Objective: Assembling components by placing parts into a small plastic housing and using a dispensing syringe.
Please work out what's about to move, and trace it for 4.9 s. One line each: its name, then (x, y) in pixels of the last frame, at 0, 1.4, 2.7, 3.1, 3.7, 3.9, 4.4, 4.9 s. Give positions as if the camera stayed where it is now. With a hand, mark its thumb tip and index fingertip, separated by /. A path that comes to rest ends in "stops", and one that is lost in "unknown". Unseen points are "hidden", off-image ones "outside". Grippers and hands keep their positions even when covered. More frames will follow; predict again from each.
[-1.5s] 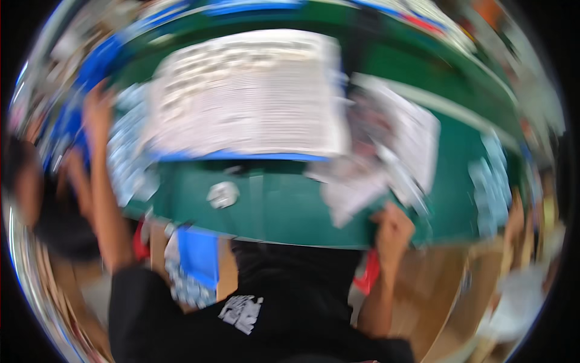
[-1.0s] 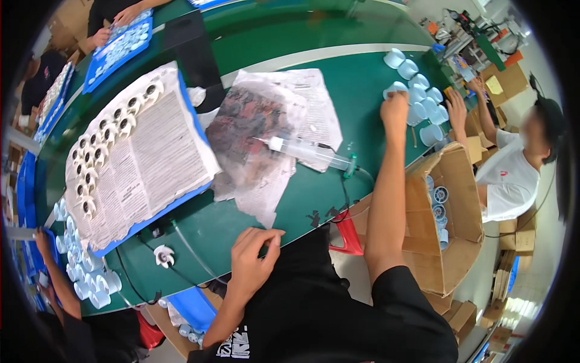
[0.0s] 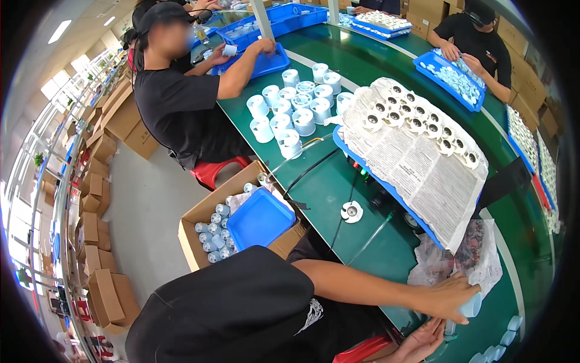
clear dispensing syringe: (450, 325) (447, 306) (444, 293) (444, 289) (458, 288) (460, 276) stops
light blue plastic housing: (470, 304) (424, 286) (423, 288) (423, 287) (424, 287) (422, 288) (413, 292) (414, 292)
left hand: (454, 326)/(470, 294) (409, 300)/(430, 280) (409, 301)/(430, 280) unknown
right hand: (446, 337)/(450, 319) (448, 333)/(452, 316) (451, 331)/(455, 314) (452, 331)/(455, 314) (461, 321)/(454, 315) (461, 320)/(445, 307) (375, 143)/(371, 138) (380, 145)/(379, 143)

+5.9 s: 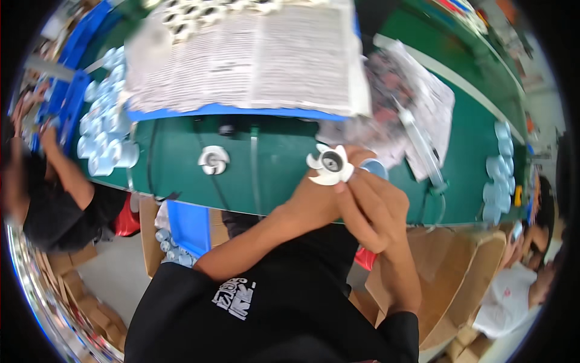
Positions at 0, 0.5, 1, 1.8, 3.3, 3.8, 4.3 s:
light blue plastic housing: (372, 170) (372, 186) (371, 184) (374, 184) (116, 45) hidden hidden
light blue plastic housing: (497, 167) (497, 167) (497, 167) (497, 167) (497, 167) (497, 167) (527, 168)
white plastic fan impeller: (331, 163) (380, 186) (373, 182) (369, 184) (112, 42) hidden hidden
left hand: (364, 188)/(372, 162) (364, 204)/(376, 164) (366, 200)/(376, 163) (372, 200)/(377, 166) (115, 41)/(99, 44) (95, 70)/(89, 68) (249, 187)/(251, 167)
right hand: (347, 192)/(342, 185) (392, 196)/(395, 191) (389, 184)/(393, 183) (422, 185)/(405, 205) (436, 180)/(412, 199) (462, 168)/(456, 167) (489, 171)/(490, 165)

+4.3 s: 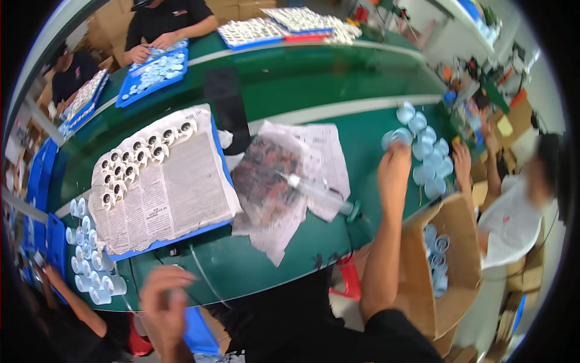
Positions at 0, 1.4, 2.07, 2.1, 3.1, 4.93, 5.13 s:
clear dispensing syringe: (320, 193) (351, 207) (337, 233) (337, 233) (333, 233) (335, 228) (338, 226)
light blue plastic housing: (396, 140) (319, 265) (282, 238) stops
left hand: (184, 287)/(179, 275) (325, 280)/(312, 237) (288, 252)/(277, 224) stops
right hand: (392, 157)/(390, 152) (362, 205)/(352, 186) (340, 234)/(335, 209) (339, 233)/(335, 209) (327, 231)/(328, 212) (328, 224)/(327, 208) (333, 223)/(330, 206)

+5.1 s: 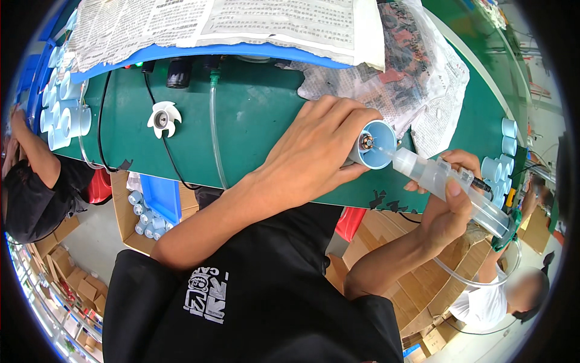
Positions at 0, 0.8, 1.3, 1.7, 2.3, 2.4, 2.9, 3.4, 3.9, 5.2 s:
clear dispensing syringe: (449, 189) (432, 121) (422, 124) stops
light blue plastic housing: (374, 144) (381, 145) (376, 135) (385, 143) (365, 144) (365, 143) (359, 141) (361, 139) (46, 55) hidden
light blue plastic housing: hidden hidden hidden hidden (496, 173) (496, 173) (496, 173) (496, 173) (496, 173) (468, 136)
white plastic fan impeller: outside outside outside outside (368, 144) (368, 143) (366, 141) (366, 139) hidden hidden
left hand: (358, 163)/(378, 119) (371, 167)/(378, 122) (369, 159)/(376, 115) (375, 167)/(383, 121) (356, 165)/(373, 119) (357, 165)/(373, 118) (355, 162)/(372, 118) (359, 159)/(371, 114) unknown
right hand: (455, 183)/(447, 153) (451, 138)/(421, 124) outside outside (387, 146)/(385, 149) (387, 142)/(385, 144) (372, 154)/(374, 140) (436, 147)/(415, 177) (416, 155)/(394, 178) (458, 171)/(464, 153)

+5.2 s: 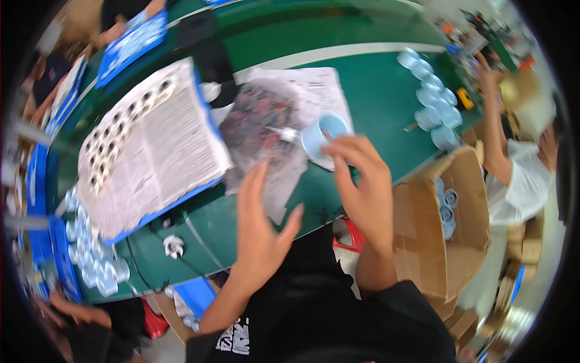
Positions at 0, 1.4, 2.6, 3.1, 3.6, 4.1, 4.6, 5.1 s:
clear dispensing syringe: (292, 135) (368, 137) (332, 196) (332, 197) (338, 195) (322, 136) (316, 141) (316, 141)
light blue plastic housing: (324, 136) (285, 192) hidden (279, 201) (281, 199) (287, 197) (290, 194) (291, 194)
left hand: (294, 209)/(268, 169) (291, 207)/(270, 181) unknown
right hand: (341, 163)/(332, 149) (390, 146)/(371, 135) (332, 193)/(319, 175) (331, 196)/(319, 175) (339, 192)/(324, 174) (351, 136)/(337, 144) (347, 134)/(321, 151) (122, 163)/(114, 168)

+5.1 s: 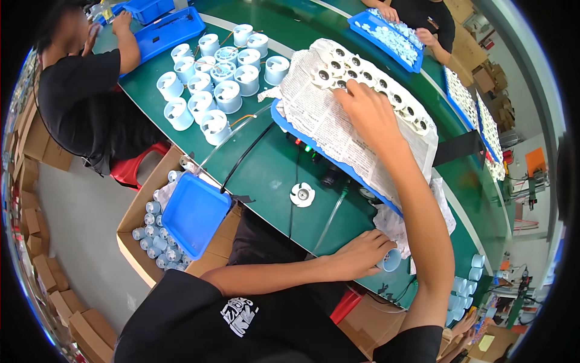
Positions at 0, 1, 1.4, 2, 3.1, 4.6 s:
light blue plastic housing: (390, 260) (385, 261) (388, 262) (393, 255) (229, 180) hidden
white plastic fan impeller: (342, 85) (388, 260) (390, 261) (393, 258) (223, 178) hidden
left hand: (377, 270)/(394, 246) (372, 270)/(392, 247) (374, 271)/(396, 250) (383, 272)/(394, 257) (245, 194)/(215, 161) (317, 237)/(314, 223)
right hand: (354, 107)/(346, 99) (395, 264)/(396, 263) (416, 266)/(406, 284) (412, 268)/(395, 279) (412, 267)/(395, 279) (460, 287)/(466, 291)

